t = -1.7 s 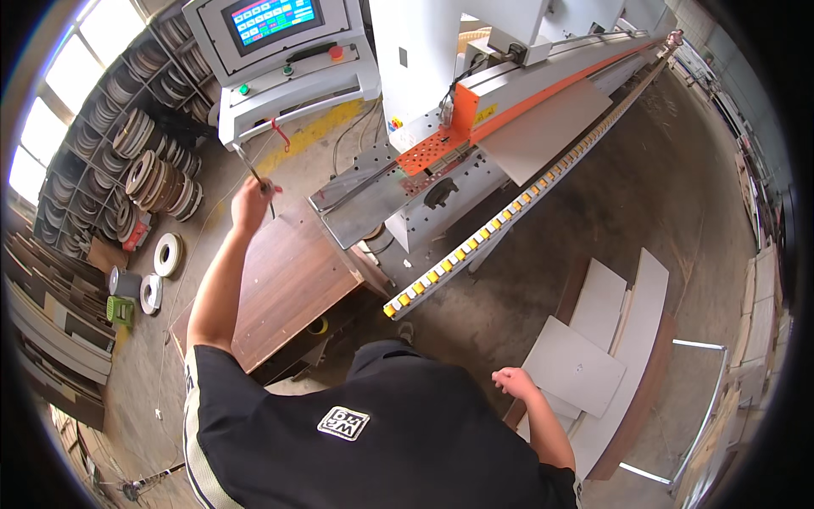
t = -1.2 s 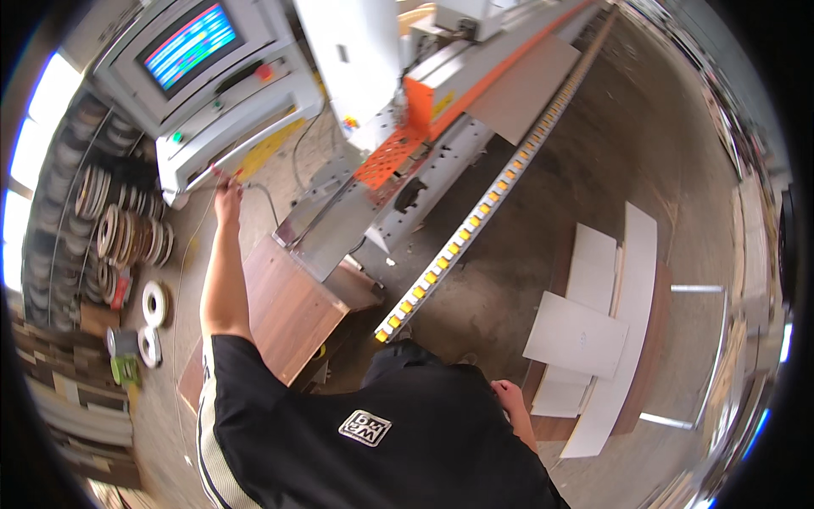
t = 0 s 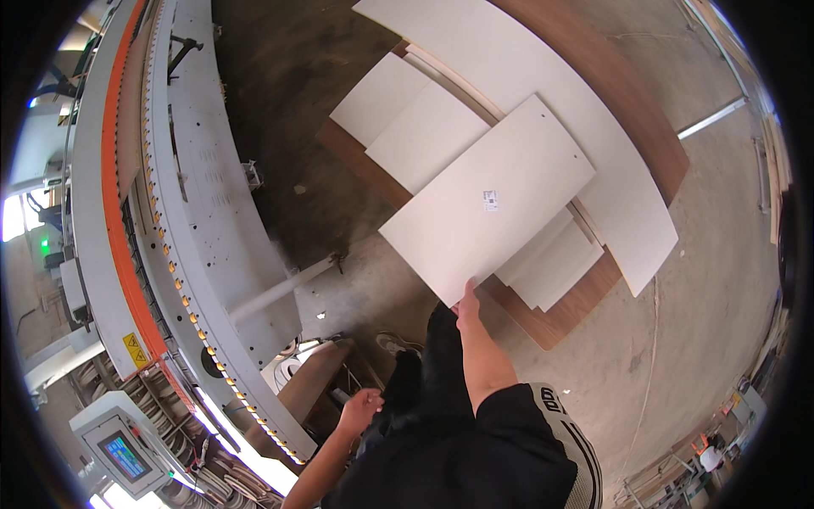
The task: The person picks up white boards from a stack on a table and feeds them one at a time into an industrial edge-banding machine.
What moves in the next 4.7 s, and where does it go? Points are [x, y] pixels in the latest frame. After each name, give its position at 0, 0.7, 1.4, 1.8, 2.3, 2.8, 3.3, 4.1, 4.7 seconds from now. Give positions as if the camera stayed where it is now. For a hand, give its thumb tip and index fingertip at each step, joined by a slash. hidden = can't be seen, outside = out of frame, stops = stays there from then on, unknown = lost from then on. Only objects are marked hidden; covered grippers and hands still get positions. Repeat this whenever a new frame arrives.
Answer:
short white board with center label and two holes: [490, 200] [441, 271] [274, 447] [271, 464] [244, 458] [227, 434] [201, 416] [112, 118] [112, 118]
left hand: [379, 401]/[379, 394] [381, 355]/[386, 331] [346, 482]/[309, 481] [366, 486]/[338, 487] [337, 474]/[316, 477] [314, 460]/[293, 460] [287, 435]/[264, 434] [394, 389]/[390, 374] [444, 265]/[444, 264]
right hand: [470, 280]/[458, 286] [529, 273]/[521, 286] [334, 400]/[331, 385] [291, 418]/[307, 412] [275, 435]/[276, 419] [252, 411]/[251, 392] [378, 392]/[381, 379] [522, 341]/[518, 343] [544, 279]/[536, 280]

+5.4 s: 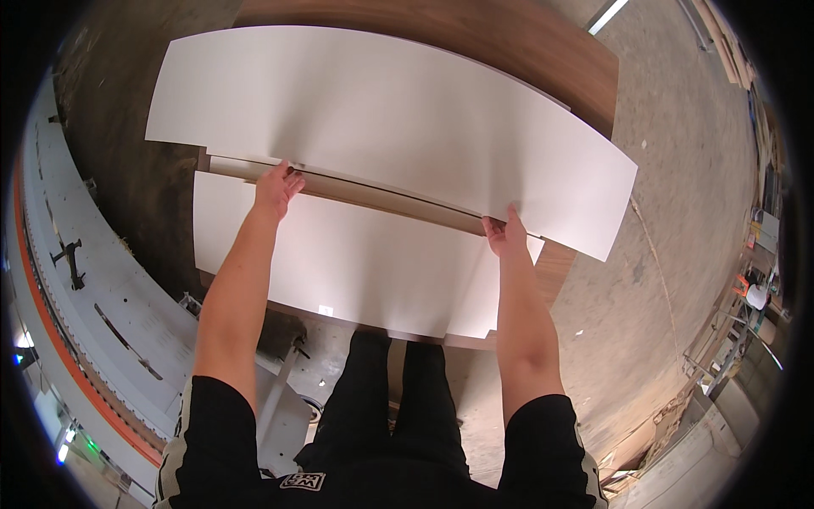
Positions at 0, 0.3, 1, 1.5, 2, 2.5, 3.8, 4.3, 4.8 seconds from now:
long white board: [401, 121] [409, 121] [267, 288] hidden outside outside outside outside outside
left hand: [285, 163]/[290, 163] [272, 146]/[278, 151] [291, 213]/[292, 207] [354, 489]/[346, 465] outside/[407, 505] outside outside/[453, 505] outside/[445, 504] outside/[417, 503]
right hand: [512, 204]/[502, 208] [509, 210]/[499, 214] [570, 287]/[562, 277] [628, 360]/[614, 334] [581, 384]/[546, 353] [361, 499]/[349, 481] [331, 503]/[341, 500] [315, 500]/[326, 497] [272, 483]/[281, 482]

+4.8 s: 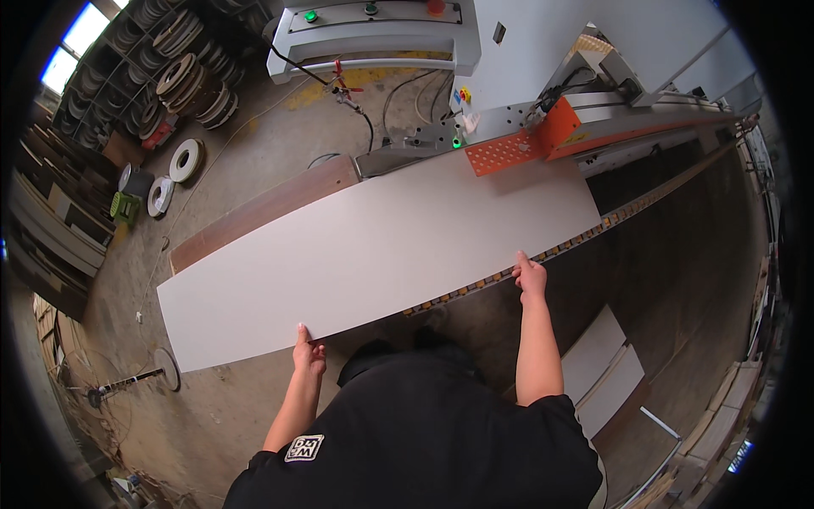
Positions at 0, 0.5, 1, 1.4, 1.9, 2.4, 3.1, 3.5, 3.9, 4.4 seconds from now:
long white board: [394, 248] [394, 246] [402, 241] [419, 232] [447, 228] [492, 216] [546, 200] [698, 163] stops
short white board with edge label: [584, 363] [584, 363] [584, 363] [584, 363] [584, 363] [584, 363] [584, 363] [584, 363] [584, 363] [578, 391]
left hand: [299, 325]/[310, 327] [294, 340]/[309, 345] [281, 338]/[292, 349] [322, 332]/[330, 342] [298, 342]/[298, 320] [349, 328]/[348, 304] [402, 288]/[405, 264] [483, 354]/[488, 341] [509, 370]/[504, 367] [572, 344]/[578, 332]
right hand: [520, 251]/[518, 268] [450, 284]/[452, 301] [441, 283]/[439, 299] [483, 264]/[480, 281] [392, 300]/[395, 317] [449, 279]/[450, 298] [479, 426]/[463, 433] [471, 445]/[462, 445] [457, 450]/[447, 449] [459, 456]/[450, 457]

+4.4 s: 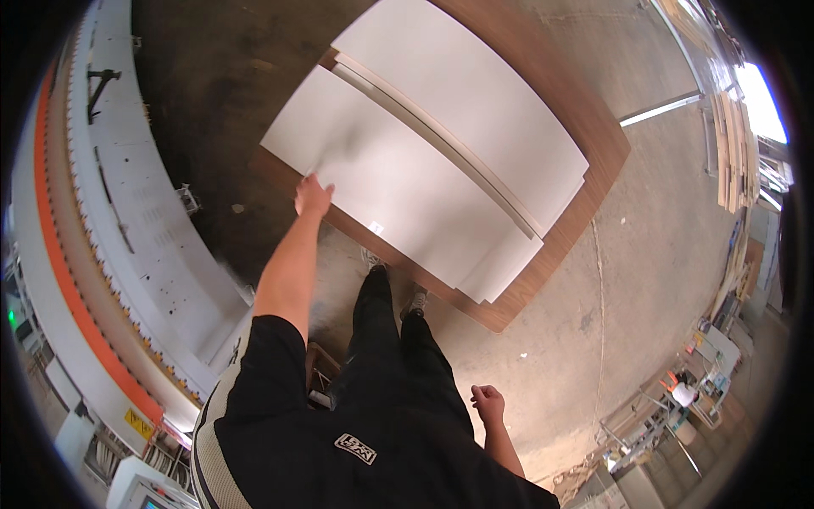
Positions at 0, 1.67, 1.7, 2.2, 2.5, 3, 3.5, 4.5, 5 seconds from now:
short white board with edge label: [401, 187] outside outside outside outside outside outside outside [51, 267]
left hand: [332, 187]/[314, 175] [359, 457]/[362, 444] [355, 465]/[359, 453] [339, 489]/[322, 483] [366, 475]/[338, 480] [355, 473]/[335, 479] [334, 466]/[319, 473] [288, 453]/[270, 448] [343, 447]/[336, 438]
right hand: [474, 387]/[474, 393] [472, 330]/[457, 335] [471, 332]/[454, 334] [332, 423]/[321, 410] [296, 444]/[289, 432] [287, 442]/[299, 436] [257, 433]/[268, 430] [283, 391]/[284, 385] [457, 372]/[459, 370]

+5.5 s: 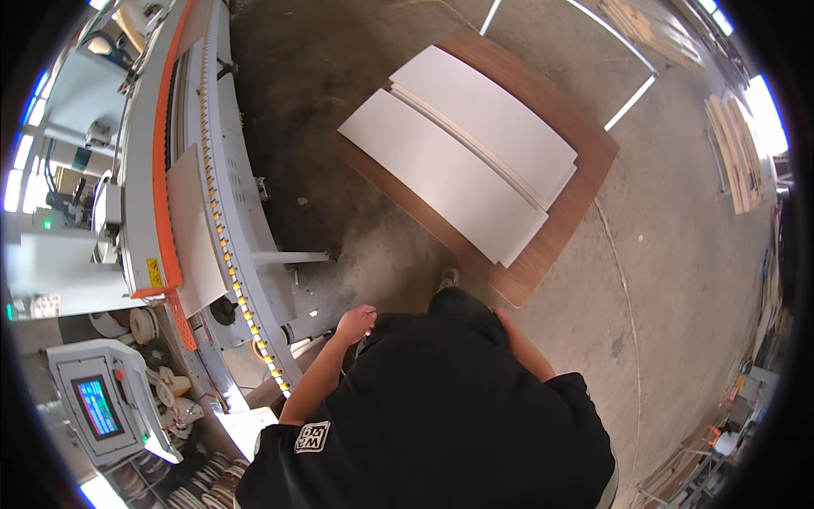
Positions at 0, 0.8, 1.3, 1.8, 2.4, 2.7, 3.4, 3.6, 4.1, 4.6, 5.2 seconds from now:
medium-length white board: [441, 172] [441, 172] [433, 161] [428, 151] [359, 224] [330, 309] [283, 415] [279, 417] [269, 418] [258, 405] [248, 363]
left hand: [374, 315]/[376, 313] [408, 211]/[409, 214] [410, 180]/[408, 187] [413, 174]/[410, 178] [370, 281]/[374, 270] [363, 357]/[368, 343] [334, 440]/[330, 428] [327, 432]/[328, 421] [346, 468]/[353, 464] [332, 453]/[340, 450] [309, 420]/[316, 419]
right hand: [485, 310]/[488, 313] [490, 350]/[487, 357] [474, 349]/[473, 356] [491, 316]/[488, 321] [526, 251]/[509, 255] [486, 233]/[466, 236] [283, 321]/[292, 321] [292, 346]/[306, 343] [287, 364]/[301, 364] [263, 346]/[275, 347] [246, 298]/[257, 299]

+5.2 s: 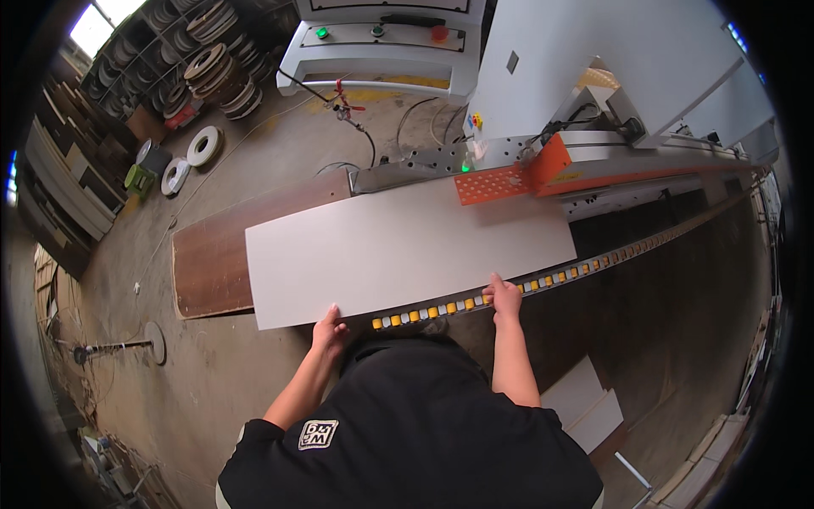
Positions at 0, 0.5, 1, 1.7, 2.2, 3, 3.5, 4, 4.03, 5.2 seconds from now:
air blow gun with hose: [341, 111] [341, 111] [341, 111] [335, 106] [335, 139] [394, 444] [458, 445] [543, 450] [549, 449] [479, 424]
medium-length white board: [416, 246] [451, 242] [476, 240] [523, 228] [634, 192] stops
left hand: [334, 305]/[336, 315] [363, 311]/[365, 324] [329, 246]/[331, 253] [349, 121]/[343, 118] [335, 150]/[333, 140] [378, 424]/[380, 413] [440, 427]/[444, 421] [530, 443]/[526, 441] [535, 444]/[531, 442] [465, 411]/[461, 400]
right hand: [494, 274]/[490, 288] [495, 274]/[492, 287] [391, 304]/[388, 321] [469, 285]/[461, 299] [455, 356]/[451, 363] [453, 476]/[451, 470] [340, 464]/[331, 462] [342, 467]/[333, 458] [344, 468]/[335, 460] [413, 478]/[405, 476]

